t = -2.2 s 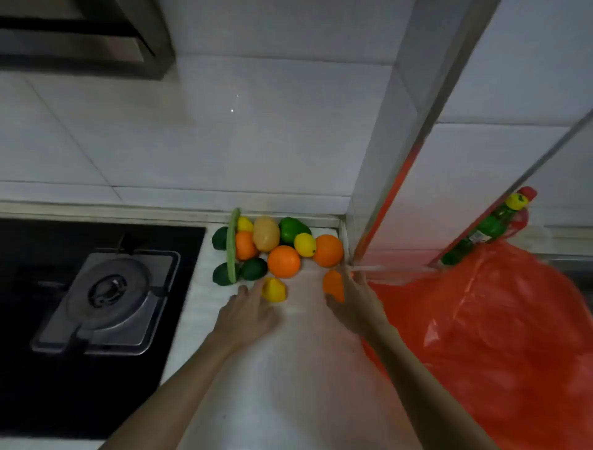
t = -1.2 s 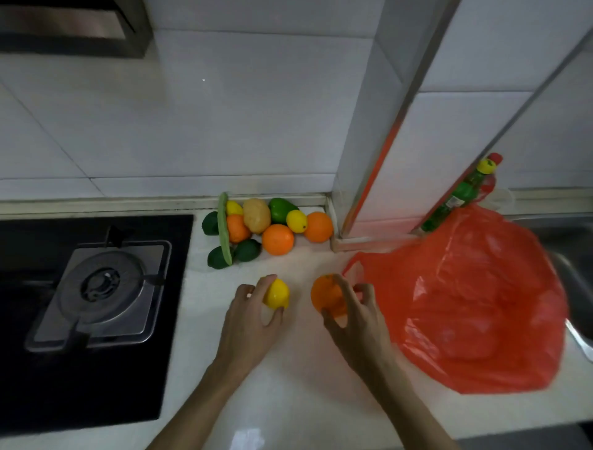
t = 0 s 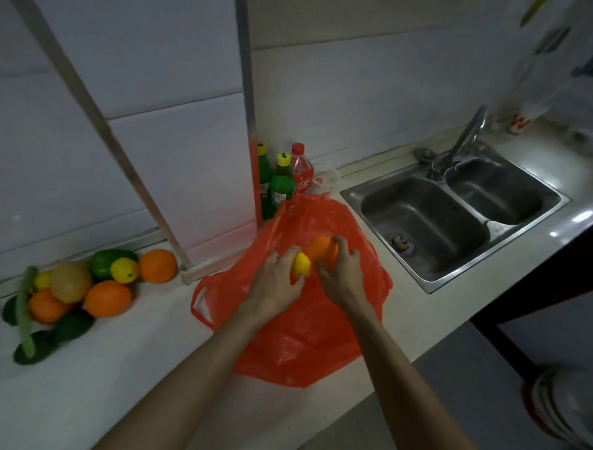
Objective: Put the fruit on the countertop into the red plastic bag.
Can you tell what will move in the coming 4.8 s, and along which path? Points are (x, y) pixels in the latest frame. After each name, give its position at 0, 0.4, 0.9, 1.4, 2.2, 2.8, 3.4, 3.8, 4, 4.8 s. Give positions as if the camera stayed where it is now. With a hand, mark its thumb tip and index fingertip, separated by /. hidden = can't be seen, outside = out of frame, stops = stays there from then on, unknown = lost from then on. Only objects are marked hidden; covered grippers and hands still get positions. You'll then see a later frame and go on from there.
yellow lemon: (300, 265) (288, 269) (275, 273) stops
orange: (322, 252) (319, 259) (314, 261) stops
thin green cucumber: (23, 311) (23, 311) (23, 311) (23, 311) (20, 313) outside (197, 293) (286, 279) (285, 279) (286, 290)
yellow lemon: (124, 270) (124, 270) (124, 270) (124, 270) (118, 270) (101, 259) (264, 247) (328, 259) (317, 260) (307, 287)
left hand: (304, 275)/(299, 246) (287, 278)/(286, 253) (282, 275)/(278, 249) (116, 336)/(104, 314) (27, 320)/(18, 299) (17, 317)/outside (215, 311)/(207, 270) (295, 296)/(294, 259) (292, 292)/(290, 263) (284, 280)/(284, 262)
right hand: (317, 257)/(333, 233) (319, 264)/(326, 240) (303, 265)/(314, 238) (156, 319)/(158, 283) (110, 282)/(104, 248) (92, 275)/(90, 247) (255, 262)/(267, 225) (317, 266)/(330, 238) (310, 265)/(318, 240) (298, 254)/(305, 243)

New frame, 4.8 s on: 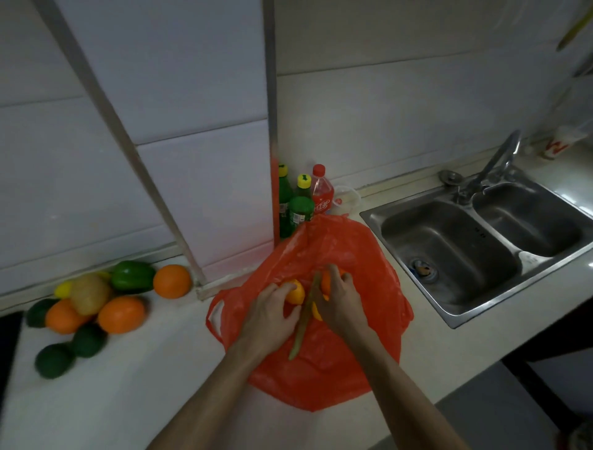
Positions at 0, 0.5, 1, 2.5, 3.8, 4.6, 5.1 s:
orange: (121, 315) (121, 315) (122, 313) (268, 278) (271, 313) hidden hidden
orange: (172, 281) (172, 281) (171, 281) (341, 264) (306, 256) stops
left hand: (298, 307)/(299, 288) (136, 332)/(136, 306) (103, 331)/(101, 304) (256, 303)/(249, 261) (269, 310)/(267, 284) (48, 358)/(39, 341) (62, 320)/(52, 299)
right hand: (315, 280)/(322, 268) (194, 311)/(197, 279) (153, 298)/(160, 267) (319, 285)/(338, 250) (293, 280)/(305, 249) (95, 333)/(102, 296) (72, 313)/(64, 284)

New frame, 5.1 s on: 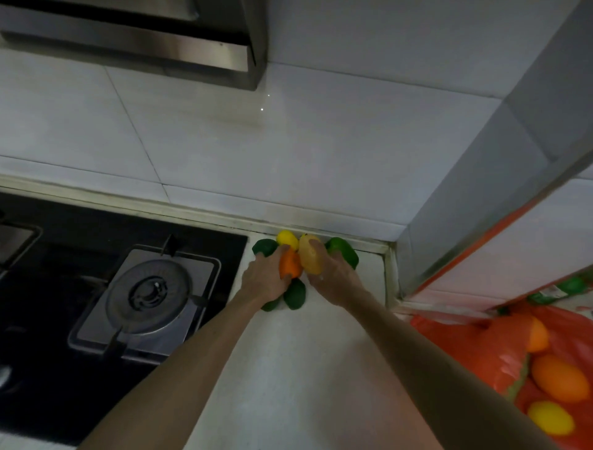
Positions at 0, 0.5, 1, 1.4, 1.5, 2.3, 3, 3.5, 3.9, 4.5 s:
orange: (289, 264) (288, 264) (336, 261) (453, 312) (496, 335) (524, 428) (510, 423) stops
tan potato: (311, 254) (310, 252) (386, 270) (543, 334) outside (556, 374) (536, 378) stops
left hand: (297, 270)/(292, 247) (297, 264)/(296, 254) (342, 280)/(345, 242) (469, 343)/(480, 297) (516, 368)/(529, 320) outside/(560, 419) (521, 385)/(517, 348) (361, 324)/(358, 295) (311, 299)/(305, 268) (307, 297)/(307, 277)
right hand: (307, 269)/(311, 241) (309, 267)/(313, 235) (384, 295)/(401, 254) (543, 370)/(592, 329) outside (574, 396)/outside (573, 403)/(590, 367) (427, 332)/(431, 296) (352, 282)/(360, 247) (337, 269)/(339, 237)

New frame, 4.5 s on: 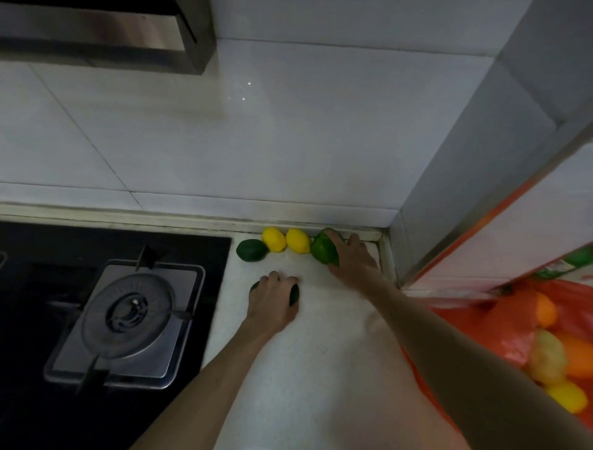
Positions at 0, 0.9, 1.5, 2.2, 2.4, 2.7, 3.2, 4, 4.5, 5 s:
dark green lime: (290, 294) (329, 302) (563, 422) (506, 353) (505, 349) (514, 367) stops
green bell pepper: (326, 249) (391, 294) outside outside outside outside stops
dark green lime: (257, 289) (257, 289) (257, 289) (257, 289) (257, 289) (257, 289) (257, 289) (261, 298) (255, 303) (310, 313)
yellow lemon: (298, 241) (298, 241) (298, 241) (298, 241) (298, 241) (298, 241) (298, 241) (298, 241) (300, 245) (368, 281)
left hand: (299, 298)/(298, 276) (345, 322)/(342, 281) outside (553, 384)/(560, 354) (551, 378)/(559, 347) (536, 355)/(536, 322) (357, 322)/(352, 296) (268, 301)/(268, 277) (264, 306)/(266, 281) (325, 325)/(324, 292)
right hand: (328, 263)/(328, 229) (389, 327)/(410, 274) outside outside outside outside (416, 326)/(428, 283) (298, 262)/(298, 229) (303, 254)/(298, 229) (362, 301)/(368, 264)

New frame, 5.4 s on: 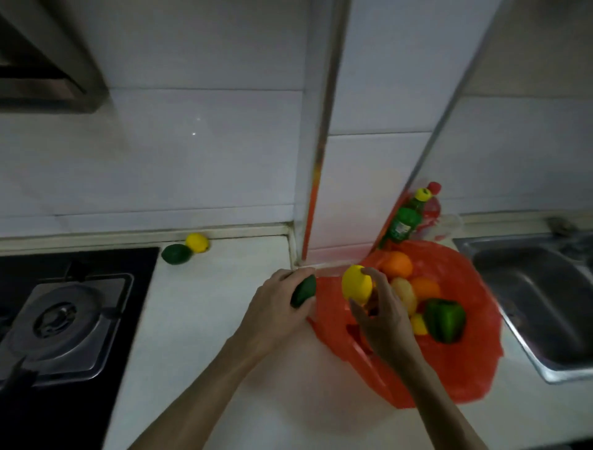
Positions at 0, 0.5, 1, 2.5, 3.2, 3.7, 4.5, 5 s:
dark green lime: (303, 290) (389, 318) (390, 313) hidden hidden (401, 329) stops
yellow lemon: (357, 285) (427, 321) (402, 365) stops
dark green lime: (177, 253) (177, 253) (177, 253) (177, 253) (175, 256) (187, 257) (361, 290) (376, 299)
yellow lemon: (197, 243) (197, 243) (197, 243) (197, 243) (197, 246) (227, 255) (409, 291) (421, 314)
left hand: (314, 296)/(317, 265) (407, 325)/(407, 300) (400, 310)/(402, 285) (177, 268)/(169, 245) (175, 261)/(179, 246) (187, 262)/(185, 241) (371, 301)/(378, 271) (393, 310)/(404, 291)
right hand: (350, 299)/(359, 270) (427, 327)/(436, 303) (428, 318)/(438, 290) (198, 250)/(202, 228) (197, 252)/(193, 233) (221, 265)/(220, 244) (410, 302)/(422, 276) (427, 319)/(438, 295)

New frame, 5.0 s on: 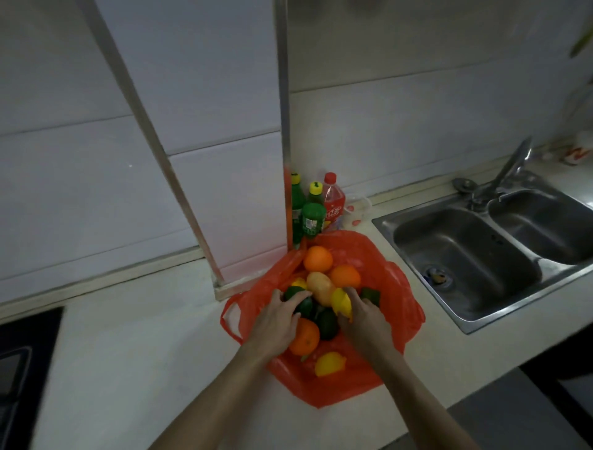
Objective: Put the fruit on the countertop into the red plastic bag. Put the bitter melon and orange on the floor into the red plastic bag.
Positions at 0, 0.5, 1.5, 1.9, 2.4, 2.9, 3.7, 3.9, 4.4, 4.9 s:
yellow lemon: (342, 302) (347, 314) (347, 314) hidden hidden hidden hidden hidden hidden hidden
left hand: (302, 309)/(311, 287) (302, 319)/(301, 299) outside outside outside outside outside outside outside outside
right hand: (338, 308)/(345, 282) (348, 324)/(359, 299) outside unknown

